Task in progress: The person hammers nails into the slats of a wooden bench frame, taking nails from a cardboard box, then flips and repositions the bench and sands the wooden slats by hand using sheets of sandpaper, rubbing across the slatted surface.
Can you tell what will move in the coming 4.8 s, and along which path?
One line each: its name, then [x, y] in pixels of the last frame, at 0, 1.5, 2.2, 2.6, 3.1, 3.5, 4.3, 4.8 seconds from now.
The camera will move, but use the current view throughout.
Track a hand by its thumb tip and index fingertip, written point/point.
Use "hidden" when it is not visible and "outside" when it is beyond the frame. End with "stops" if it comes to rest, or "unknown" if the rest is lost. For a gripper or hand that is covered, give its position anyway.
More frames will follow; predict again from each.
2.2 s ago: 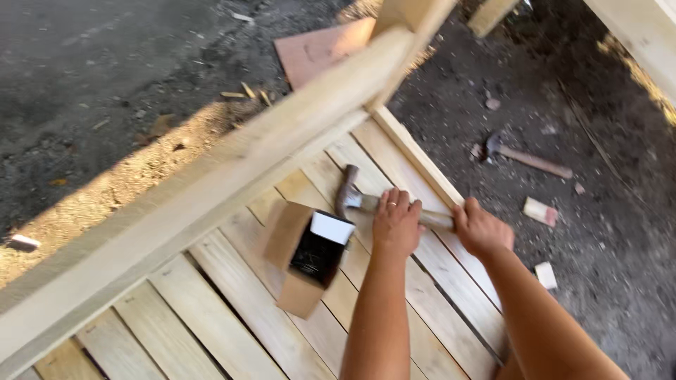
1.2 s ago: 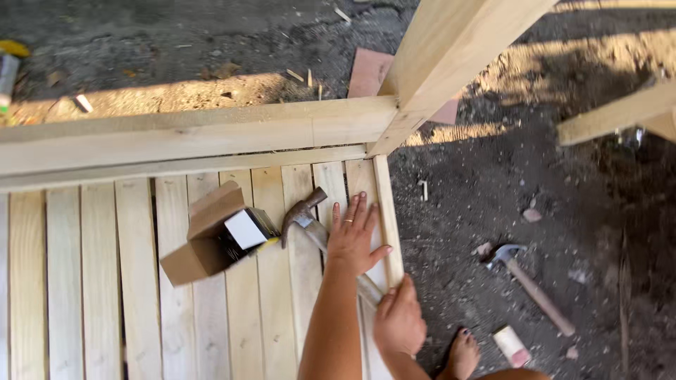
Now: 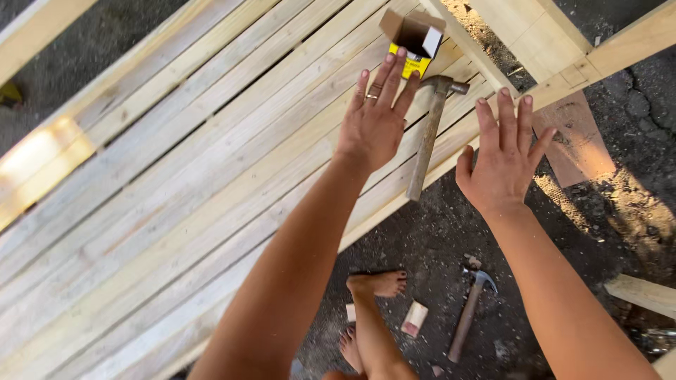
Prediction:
left hand: [399, 120]/[415, 69] outside unknown
right hand: [471, 151]/[482, 102] outside unknown

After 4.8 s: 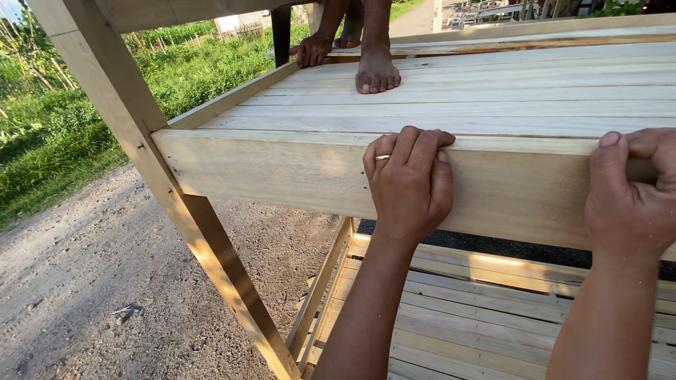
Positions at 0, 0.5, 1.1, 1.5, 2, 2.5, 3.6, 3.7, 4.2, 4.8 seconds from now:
left hand: [440, 157]/[451, 140] [288, 189]/[289, 158] [100, 229]/[91, 206] [148, 193]/[143, 172] [203, 151]/[206, 133] [194, 227]/[205, 212] [59, 203]/[25, 193] [64, 193]/[31, 181] [134, 136]/[112, 124] [157, 121]/[133, 101]
right hand: [620, 164]/[618, 171] [406, 187]/[412, 202] [123, 219]/[112, 188] [170, 182]/[173, 162] [213, 157]/[213, 144] [186, 234]/[180, 219] [75, 195]/[46, 179] [86, 182]/[63, 166] [147, 136]/[135, 121] [170, 122]/[161, 101]

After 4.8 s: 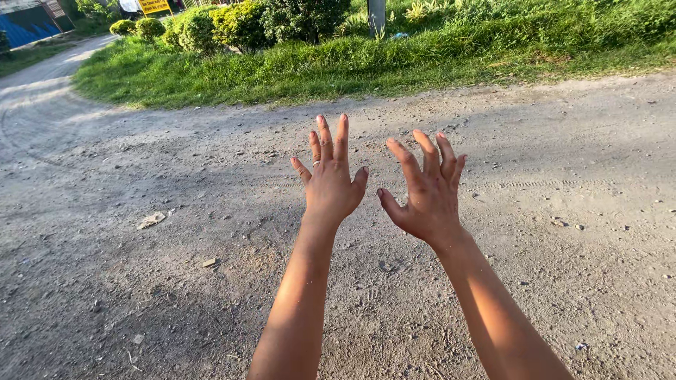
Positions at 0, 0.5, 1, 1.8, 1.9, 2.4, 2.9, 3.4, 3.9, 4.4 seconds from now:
left hand: [366, 172]/[341, 116] [356, 176]/[334, 124] [354, 178]/[334, 127] [352, 184]/[332, 131] [350, 182]/[331, 129] [250, 191]/[221, 153] outside outside unknown
right hand: [381, 194]/[391, 143] [374, 193]/[381, 143] [369, 192]/[372, 143] [366, 178]/[377, 124] [361, 176]/[371, 121] [265, 182]/[251, 134] [27, 364]/outside outside unknown

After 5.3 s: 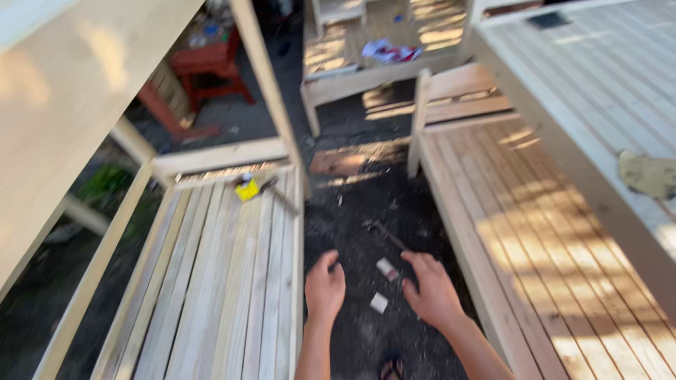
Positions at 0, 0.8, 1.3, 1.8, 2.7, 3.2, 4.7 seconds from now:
tan sheet of sandpaper: [647, 174] [648, 205] [645, 230] [650, 176] [646, 172] [638, 185] [643, 188]
left hand: [338, 263]/[334, 249] [531, 184]/[537, 179] [573, 171]/[587, 167] [571, 154]/[584, 139] [577, 153]/[587, 140] stops
right hand: [403, 276]/[402, 245] [614, 206]/outside [597, 227]/[651, 230] [601, 179]/[657, 182] [600, 177]/[659, 180] [597, 189]/[644, 192] [624, 195]/[644, 190]

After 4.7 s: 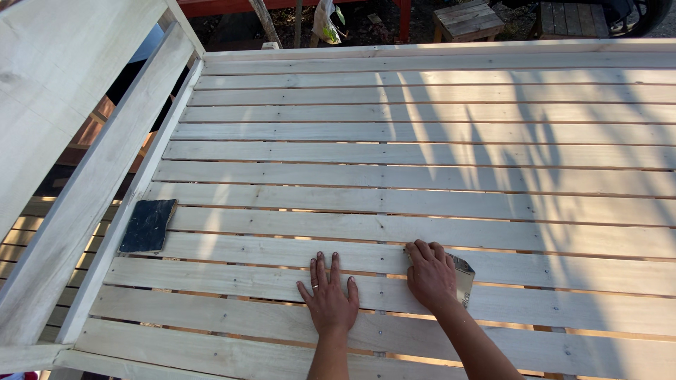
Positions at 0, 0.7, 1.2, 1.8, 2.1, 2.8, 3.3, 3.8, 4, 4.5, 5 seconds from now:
tan sheet of sandpaper: [441, 275] [442, 275] [432, 271] [391, 271] [387, 259] [365, 236] [367, 236] [283, 280] [273, 269] [255, 274] [243, 278]
left hand: [351, 280]/[334, 255] [350, 279]/[333, 253] [351, 277]/[333, 252] [339, 266]/[330, 243] [339, 256]/[328, 234] [276, 317]/[239, 314] [276, 320]/[240, 317] [269, 368]/[236, 349] outside/[205, 373] outside/[169, 369] [195, 343]/[186, 317]
right hand: [418, 268]/[415, 246] [415, 268]/[409, 245] [404, 264]/[400, 241] [362, 278]/[369, 240] [354, 272]/[367, 230] [343, 257]/[333, 226] [342, 251]/[333, 227] [258, 300]/[245, 277] [253, 290]/[236, 273] [233, 297]/[218, 276] [216, 303]/[208, 278]

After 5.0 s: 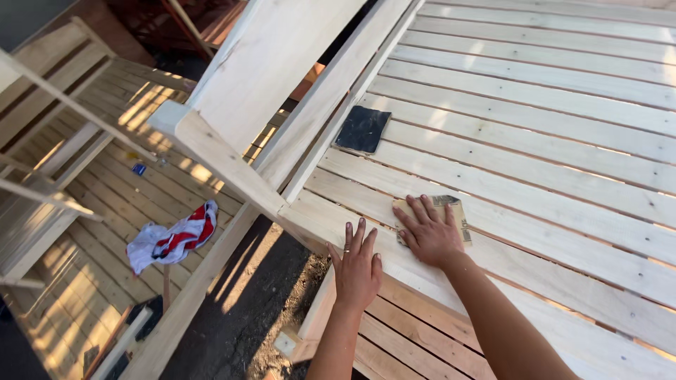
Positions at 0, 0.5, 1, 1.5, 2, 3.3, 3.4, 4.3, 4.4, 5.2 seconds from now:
tan sheet of sandpaper: [432, 221] [430, 236] [502, 298] [507, 303] [544, 298] [537, 311] [538, 310] [572, 317] [577, 317] [593, 328]
left hand: [377, 261]/[373, 235] [378, 235]/[376, 224] [477, 286]/[491, 264] [564, 357]/[577, 305] [612, 347]/[626, 300] [599, 344]/[619, 315] [603, 350]/[629, 326] [635, 353]/[670, 335] [631, 347]/[668, 320] [637, 362]/[663, 323]
right hand: [401, 233]/[395, 208] [396, 238]/[400, 212] [495, 301]/[518, 273] outside outside outside outside outside outside outside

